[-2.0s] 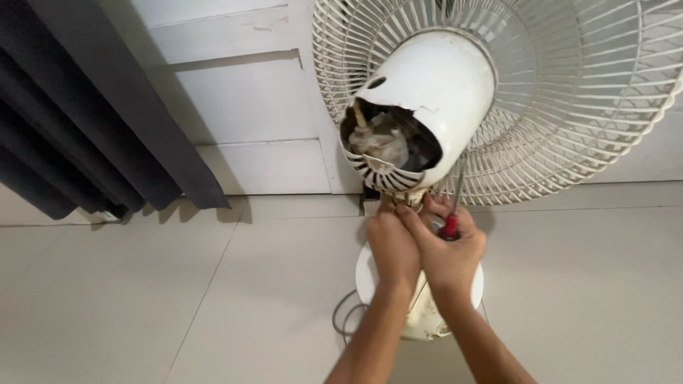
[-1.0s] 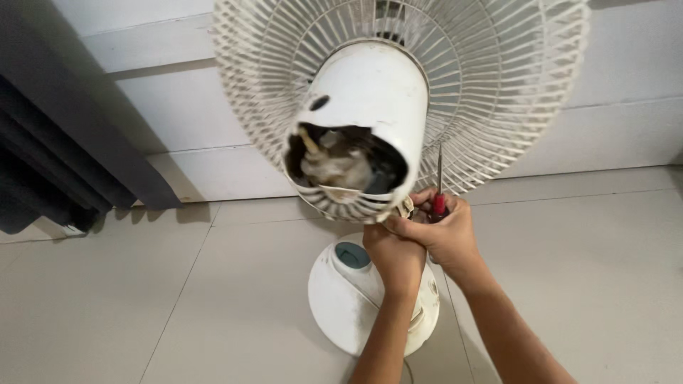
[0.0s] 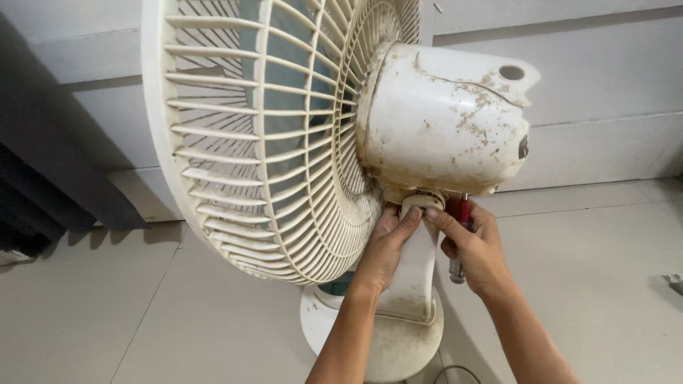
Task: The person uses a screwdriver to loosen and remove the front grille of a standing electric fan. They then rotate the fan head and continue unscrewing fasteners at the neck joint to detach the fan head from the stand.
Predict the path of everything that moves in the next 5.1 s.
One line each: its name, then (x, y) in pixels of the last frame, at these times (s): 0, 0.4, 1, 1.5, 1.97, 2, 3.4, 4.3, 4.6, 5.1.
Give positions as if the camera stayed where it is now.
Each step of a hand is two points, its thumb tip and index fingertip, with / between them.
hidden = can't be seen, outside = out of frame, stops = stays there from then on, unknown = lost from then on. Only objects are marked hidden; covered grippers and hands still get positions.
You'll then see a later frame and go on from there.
white electric fan: (368, 149) (341, 159) (358, 151) (361, 151) (360, 152) (361, 152) (360, 148) (363, 148) (361, 147) (357, 147)
screwdriver with red and clear handle: (463, 215) (441, 247) (439, 194) (452, 263) (453, 252) (453, 252) (447, 226) (455, 222) stops
left hand: (417, 208)/(421, 198) (408, 219)/(391, 198) (413, 198)/(402, 175) (418, 201)/(405, 177) (417, 203)/(406, 182) (417, 203)/(405, 181) (413, 196)/(398, 171) stops
right hand: (434, 212)/(435, 211) (424, 219)/(423, 223) (425, 187)/(422, 199) (461, 275)/(458, 243) (454, 269)/(451, 249) (454, 270)/(453, 250) (451, 244)/(452, 241) (465, 244)/(479, 234) (463, 257)/(478, 249) (466, 255)/(470, 251)

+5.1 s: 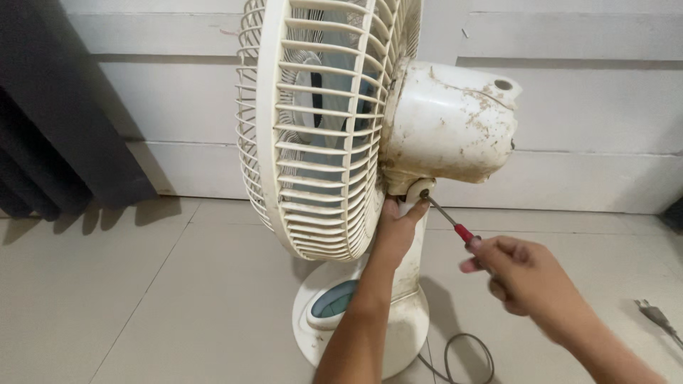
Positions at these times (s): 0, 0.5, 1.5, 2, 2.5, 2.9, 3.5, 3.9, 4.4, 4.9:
screwdriver with red and clear handle: (463, 233) (459, 236) (457, 232) (461, 232) (455, 226) (453, 229) (456, 220) (452, 225) (458, 229) (459, 236)
right hand: (473, 258)/(476, 255) (467, 263)/(476, 247) (461, 261)/(473, 243) (467, 252)/(470, 245) (472, 245)/(470, 243) (456, 256)/(461, 247) (461, 253)/(473, 239) (458, 242)/(462, 238) (464, 243)/(456, 250) (455, 245)/(467, 261)

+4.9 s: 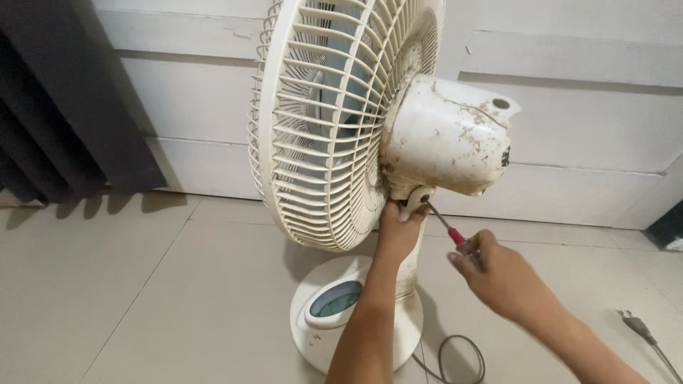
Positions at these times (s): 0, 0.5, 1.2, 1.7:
screwdriver with red and clear handle: (456, 236) (447, 234) (516, 201) (473, 192)
left hand: (427, 205)/(416, 189) (427, 204)/(414, 186) (448, 199)/(445, 152) (434, 225)/(439, 131)
right hand: (451, 245)/(462, 261) (452, 240)/(457, 261) (508, 234)/(528, 179) (472, 236)/(508, 164)

